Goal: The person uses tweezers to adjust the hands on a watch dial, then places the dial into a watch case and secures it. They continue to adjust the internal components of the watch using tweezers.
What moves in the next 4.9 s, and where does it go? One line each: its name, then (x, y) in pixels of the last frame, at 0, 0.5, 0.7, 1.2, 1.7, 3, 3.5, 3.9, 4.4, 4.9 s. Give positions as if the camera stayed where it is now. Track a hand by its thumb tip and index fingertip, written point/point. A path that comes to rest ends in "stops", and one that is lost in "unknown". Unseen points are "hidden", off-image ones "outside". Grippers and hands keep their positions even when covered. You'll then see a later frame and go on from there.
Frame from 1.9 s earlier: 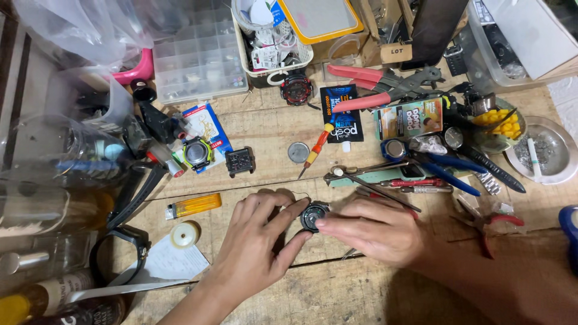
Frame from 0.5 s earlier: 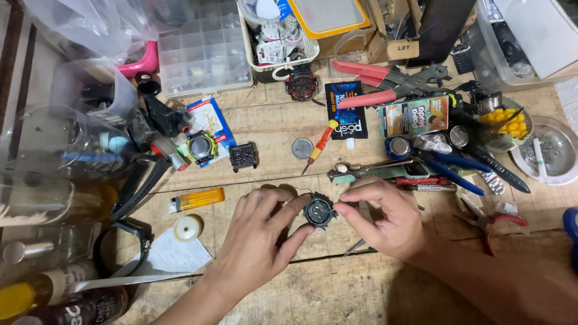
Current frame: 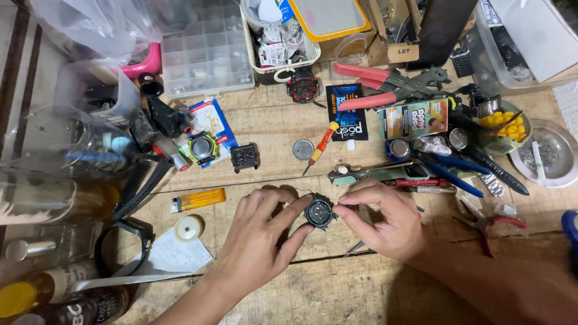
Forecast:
right hand: (335, 209)/(345, 200) (331, 213)/(343, 200) (326, 224)/(346, 206) (352, 208)/(329, 197) (339, 219)/(328, 202) (340, 208)/(328, 204) (333, 212)/(326, 206) (332, 216)/(326, 205) (329, 222)/(328, 209) (326, 225)/(331, 211)

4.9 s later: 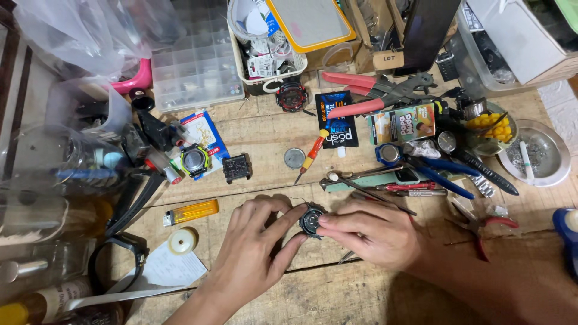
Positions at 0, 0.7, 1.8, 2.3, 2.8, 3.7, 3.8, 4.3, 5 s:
round black watch case: (312, 222) (312, 221) (299, 226) stops
left hand: (304, 239)/(305, 205) (324, 248)/(307, 198) (294, 243)/(302, 205) (294, 241)/(302, 207) (294, 242)/(302, 207) (295, 242)/(301, 207) (295, 241)/(301, 207) (296, 242)/(302, 206) (307, 247)/(303, 207)
right hand: (317, 232)/(321, 219) (324, 223)/(324, 213) (322, 217)/(327, 209) (319, 221)/(324, 211) (319, 223)/(323, 216) (315, 235)/(311, 227) (313, 232)/(317, 220) (309, 237)/(313, 226) (310, 248)/(305, 232)

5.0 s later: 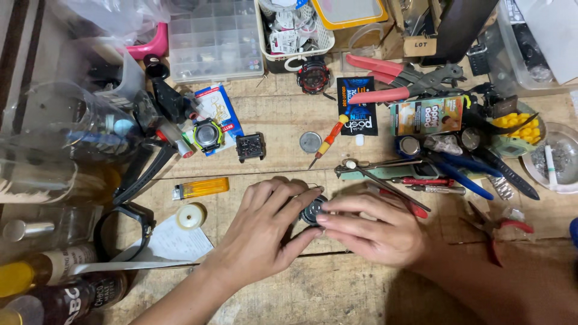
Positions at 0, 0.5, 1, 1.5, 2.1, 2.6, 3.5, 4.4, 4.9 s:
left hand: (320, 233)/(319, 192) (321, 233)/(320, 190) (322, 232)/(322, 190) (321, 229)/(325, 191) (323, 230)/(326, 190) (319, 230)/(326, 190) (306, 219)/(318, 193) stops
right hand: (323, 235)/(321, 217) (324, 234)/(322, 222) (328, 225)/(324, 214) (328, 232)/(326, 220) (332, 225)/(327, 212) (322, 232)/(326, 214) (343, 205)/(336, 199) (338, 210)/(335, 201) (327, 221)/(337, 205)

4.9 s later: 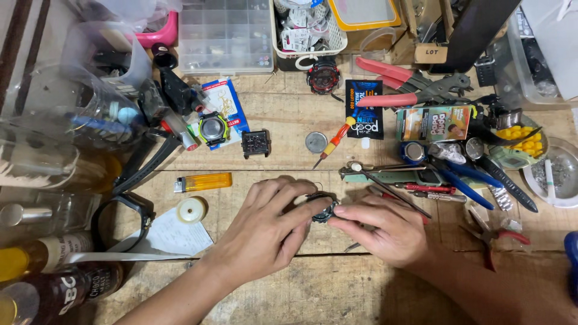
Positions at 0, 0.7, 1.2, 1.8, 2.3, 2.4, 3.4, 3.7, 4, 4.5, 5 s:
small black precision screwdriver: hidden hidden hidden hidden hidden hidden hidden hidden hidden (361, 199) (359, 210)
left hand: (305, 219)/(329, 201) (303, 219)/(327, 209) (303, 220)/(327, 208) (305, 219)/(326, 210) (305, 220)/(327, 208) (305, 220)/(325, 210) (304, 219)/(319, 213) (304, 219)/(317, 215) (304, 219)/(326, 211) (306, 211)/(317, 188) (319, 227)/(318, 196)
right hand: (329, 222)/(341, 207) (332, 225)/(329, 216) (335, 221)/(333, 213) (330, 223)/(331, 213) (329, 223)/(332, 213) (331, 222)/(336, 209) (331, 226)/(324, 215) (339, 215)/(325, 207) (322, 235)/(333, 221) (353, 205)/(357, 197) (339, 214)/(343, 206)

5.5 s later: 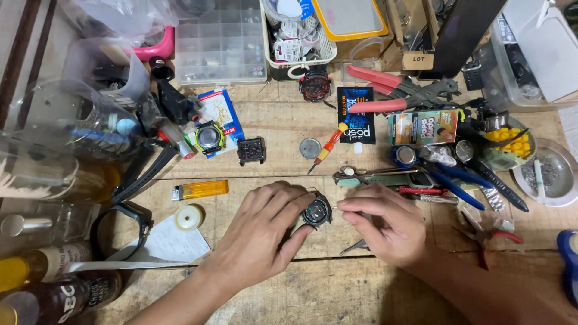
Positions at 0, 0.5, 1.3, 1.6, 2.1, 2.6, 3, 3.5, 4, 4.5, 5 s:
round black watch case: (315, 212) (312, 212) (291, 200) (273, 183) (271, 177) (277, 184) (274, 179) (275, 180) (277, 180) (280, 182) (283, 183)
round metal watch case back: (310, 148) (310, 148) (312, 161) (314, 166) (288, 183) (283, 181) (288, 175) (279, 180) (280, 183) (280, 185) (282, 188)
small black precision screwdriver: (365, 231) (377, 249) stops
left hand: (311, 228)/(315, 198) (313, 232)/(312, 188) (301, 217)/(286, 186) (287, 193)/(263, 167) (275, 194)/(266, 159) (273, 203)/(276, 163) (275, 202)/(275, 157) (278, 200)/(276, 163) (280, 194)/(281, 167) (277, 195)/(272, 149) (281, 192)/(284, 165)
right hand: (343, 214)/(342, 205) (381, 170)/(373, 171) (313, 144)/(313, 145) (323, 163)/(312, 145) (307, 181)/(297, 173) (296, 176)/(292, 164) (301, 183)/(297, 148) (293, 185)/(292, 177) (288, 189)/(293, 177) (291, 188)/(288, 149) (295, 191)/(293, 171)

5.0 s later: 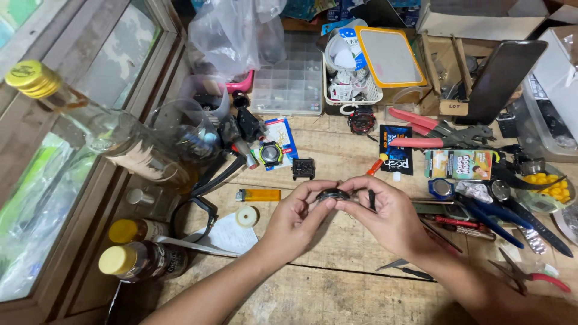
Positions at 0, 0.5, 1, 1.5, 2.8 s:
left hand: (331, 202)/(336, 180) (330, 209)/(333, 195) (330, 210)/(324, 203) (329, 209)/(312, 214) (335, 210)/(333, 197)
right hand: (341, 205)/(341, 188) (338, 211)/(338, 192) (342, 210)/(346, 198) (341, 207)/(345, 200) (343, 216)/(337, 196)

